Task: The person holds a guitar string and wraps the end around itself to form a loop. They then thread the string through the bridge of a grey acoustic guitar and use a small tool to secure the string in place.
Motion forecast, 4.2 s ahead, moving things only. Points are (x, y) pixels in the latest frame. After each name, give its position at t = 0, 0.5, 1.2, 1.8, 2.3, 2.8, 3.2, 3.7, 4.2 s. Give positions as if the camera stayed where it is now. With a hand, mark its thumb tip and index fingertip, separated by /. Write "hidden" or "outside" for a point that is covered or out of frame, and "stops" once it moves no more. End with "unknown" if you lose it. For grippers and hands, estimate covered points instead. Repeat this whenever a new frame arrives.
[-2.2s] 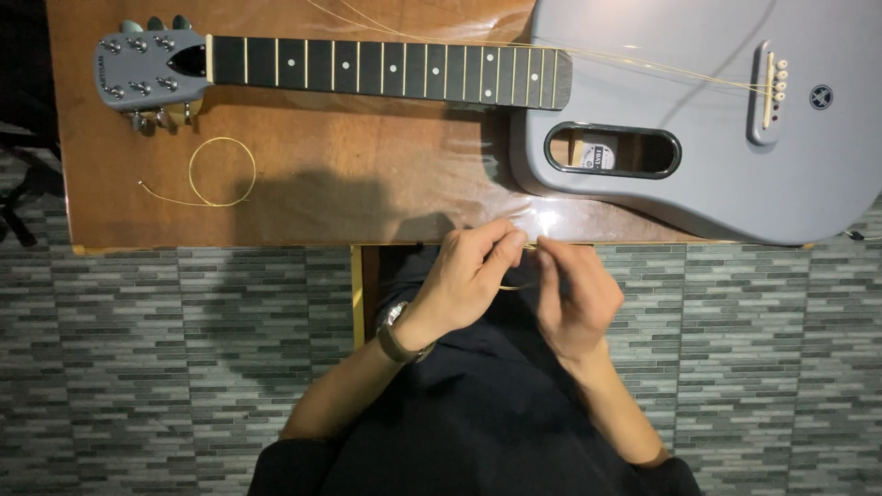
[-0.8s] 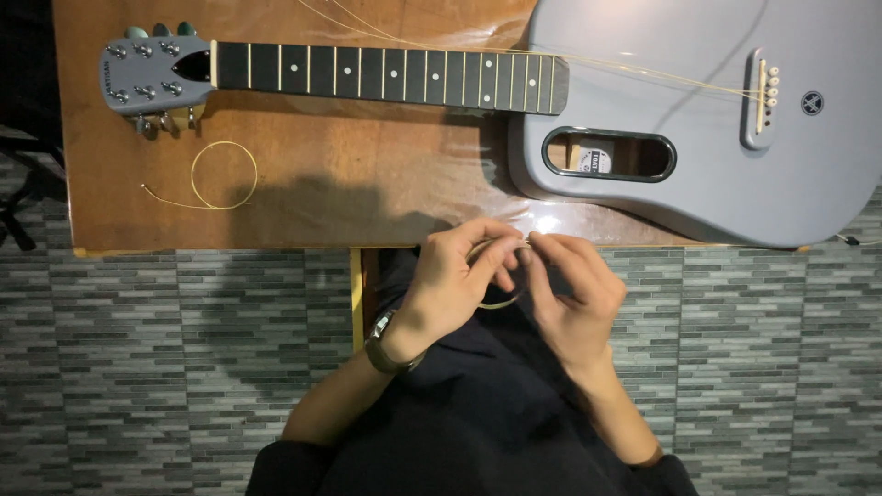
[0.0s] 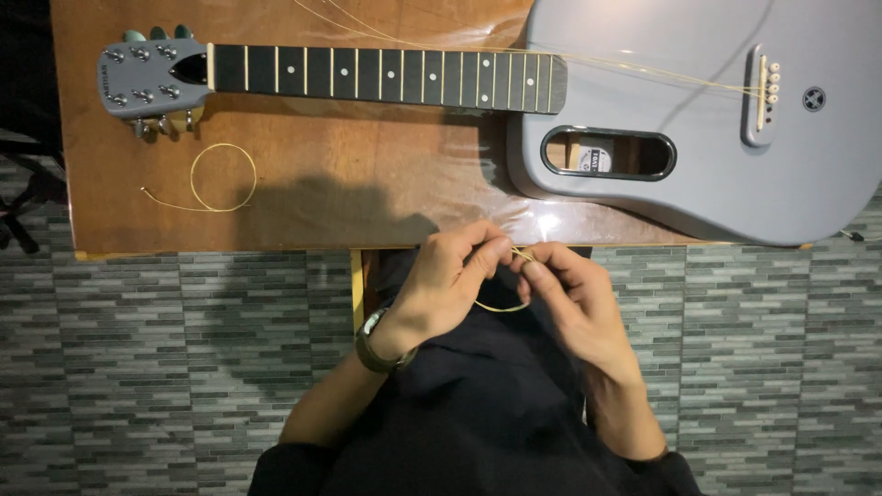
small coiled guitar string: (502, 280) (503, 277) (502, 282) (517, 250) (486, 222) (485, 234) (490, 272) (504, 281) (504, 293)
left hand: (509, 237)/(510, 258) (508, 239)/(511, 266) (508, 232)/(515, 250) (484, 224)/(501, 246) (435, 208)/(457, 233) (432, 240)/(492, 237) (507, 298)/(486, 279) (512, 270)/(526, 235) (514, 309)/(508, 304)
right hand: (528, 260)/(509, 269) (521, 262)/(562, 217) (516, 261)/(531, 223) (550, 242)/(543, 228) (538, 258)/(539, 245) (533, 236)/(533, 220) (534, 254)/(512, 233) (531, 256)/(523, 250) (539, 268)/(534, 269)

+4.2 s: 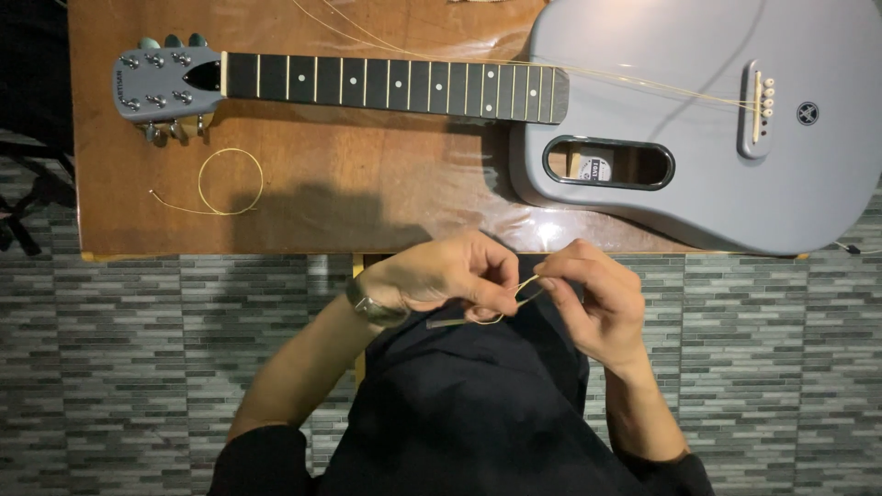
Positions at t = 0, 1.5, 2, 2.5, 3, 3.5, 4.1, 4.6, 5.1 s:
small coiled guitar string: (507, 296) (515, 258) (517, 260) (514, 255) (513, 258) (513, 283) (515, 286) (508, 285) (528, 310)
left hand: (517, 312)/(511, 307) (498, 251)/(488, 248) (506, 246)/(499, 245) (514, 236)/(506, 234) (503, 242)/(503, 247) (503, 273)/(517, 253) (503, 258)/(508, 248) (491, 256)/(496, 255) (476, 248)/(482, 229)
right hand: (541, 273)/(537, 273) (537, 247)/(531, 243) (533, 248)/(531, 244) (534, 253)/(532, 248) (519, 238)/(513, 235) (527, 247)/(523, 249) (523, 254)/(521, 250) (514, 256)/(507, 253) (522, 277)/(523, 275)

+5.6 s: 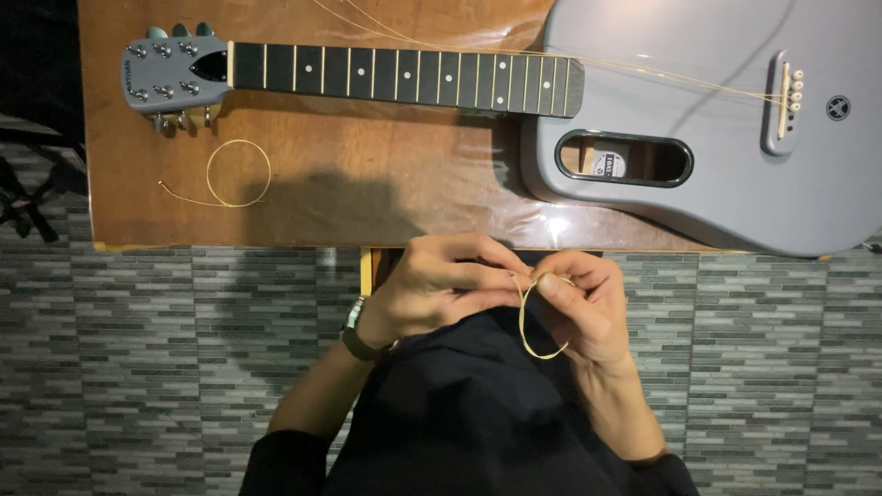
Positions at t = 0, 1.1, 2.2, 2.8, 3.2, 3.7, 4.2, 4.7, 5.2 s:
small coiled guitar string: (549, 316) (552, 340) (547, 351) (533, 319) (545, 316) (538, 322) (513, 330) (551, 333) (548, 325)
left hand: (526, 291)/(530, 290) (540, 326)/(533, 322) (521, 355)/(519, 323) (517, 311)/(510, 289) (503, 297)/(524, 287) (518, 295)/(529, 302) (501, 319)/(499, 316) (542, 315)/(545, 308) (528, 308)/(544, 290)
right hand: (542, 282)/(533, 282) (535, 306)/(520, 313) (518, 331)/(518, 333) (520, 299)/(517, 301) (538, 282)/(534, 281) (531, 294)/(531, 286) (510, 309)/(504, 315) (556, 303)/(553, 301) (551, 299)/(553, 294)

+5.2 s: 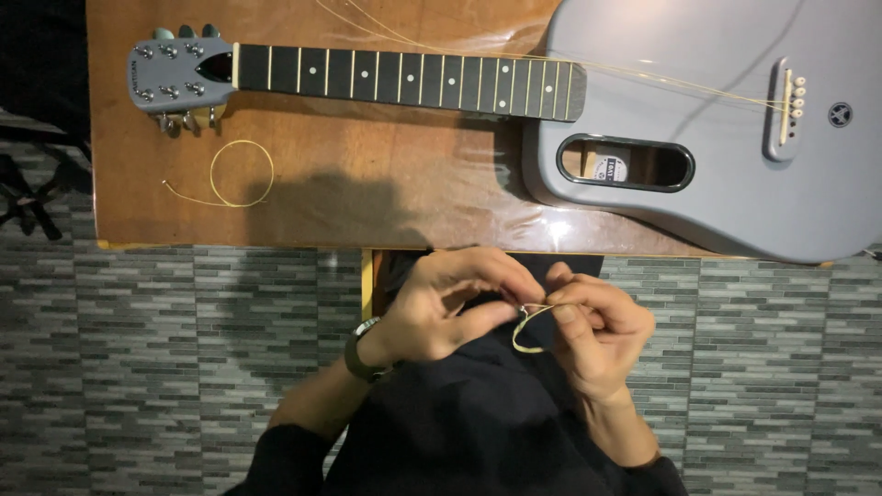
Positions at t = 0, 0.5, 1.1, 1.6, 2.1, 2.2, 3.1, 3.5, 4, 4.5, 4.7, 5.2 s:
small coiled guitar string: (542, 327) (532, 336) (545, 301) (542, 296) (537, 303) (535, 300) (512, 283) (355, 210) (329, 182) stops
larger coiled guitar string: (240, 174) (240, 174) (240, 174) (240, 174) (240, 174) (240, 174) (240, 174) (240, 174) (240, 174) (246, 188) (279, 204) (510, 272)
left hand: (522, 310)/(538, 292) (519, 333)/(530, 330) (547, 283)/(546, 274) (530, 266)/(531, 261) (525, 285)/(535, 284) (521, 279)/(537, 276) (517, 257)/(518, 251) (328, 194)/(329, 197) (281, 176)/(282, 181) (212, 199)/(208, 204) (256, 198)/(256, 203) (483, 256)/(496, 245)
right hand: (545, 301)/(548, 296) (524, 319)/(523, 313) (553, 276)/(556, 274) (548, 274)/(548, 271) (559, 273)/(549, 271) (564, 273)/(547, 266) (538, 246)/(529, 258) (512, 272)/(505, 265) (485, 283)/(476, 279) (488, 285)/(480, 284) (511, 273)/(503, 272) (551, 245)/(532, 235)

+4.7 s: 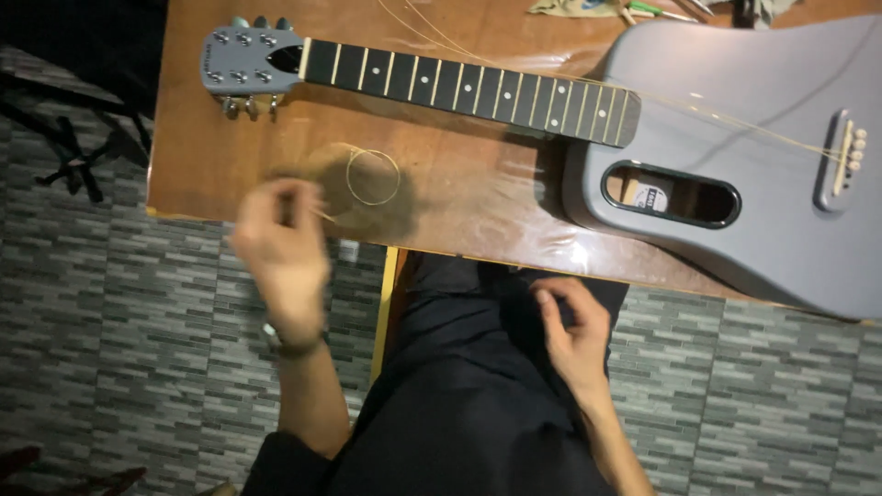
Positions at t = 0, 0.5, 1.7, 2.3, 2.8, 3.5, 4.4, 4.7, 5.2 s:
larger coiled guitar string: (328, 193) (551, 285) (547, 295) (541, 286) (540, 290) (536, 287) (541, 290) (534, 290) (543, 300)
left hand: (307, 185)/(307, 189) (524, 266)/(539, 257) (536, 260)/(550, 267) (522, 244)/(538, 251) (526, 250)/(541, 257) (521, 252)/(536, 257) (530, 255)/(544, 262) (528, 252)/(542, 261) (534, 260)/(548, 266)
right hand: (543, 287)/(535, 285) (593, 264)/(575, 251) (600, 260)/(606, 255) (575, 284)/(592, 253) (576, 263)/(586, 252) (581, 265)/(569, 252) (593, 263)/(588, 255) (585, 267)/(578, 252) (584, 269)/(589, 260)

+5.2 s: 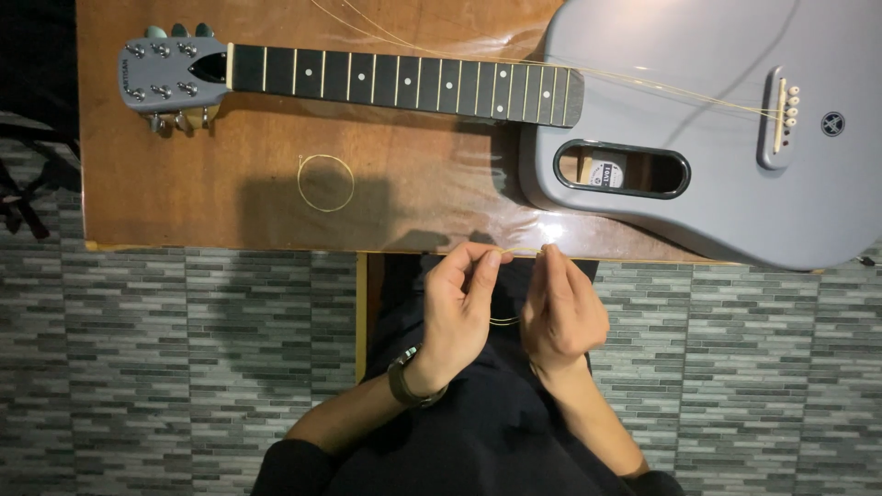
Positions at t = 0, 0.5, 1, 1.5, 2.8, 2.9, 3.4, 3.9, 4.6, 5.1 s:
larger coiled guitar string: (509, 289) (508, 285) (496, 287) (514, 292) (332, 178) (329, 173) (334, 163) stops
long uncoiled guitar string: (565, 66) (565, 66) (565, 66) (565, 66) (565, 66) (565, 66) (565, 66) (565, 66) (565, 66) (507, 133)
left hand: (493, 252)/(508, 256) (498, 250)/(514, 256) (486, 254)/(500, 258) (502, 259)/(516, 264) (300, 155)/(301, 161) (300, 150)/(296, 154) (309, 187)/(280, 184) (349, 169)/(337, 165) (441, 142)/(435, 135) (391, 26)/(413, 33)
right hand: (545, 255)/(548, 246) (542, 248)/(550, 240) (532, 276)/(516, 284) (559, 263)/(539, 286) (487, 275)/(485, 264) (489, 274)/(484, 263) (491, 279)/(485, 271) (748, 188)/(749, 185) (684, 107)/(686, 111) (515, 145)/(495, 137)

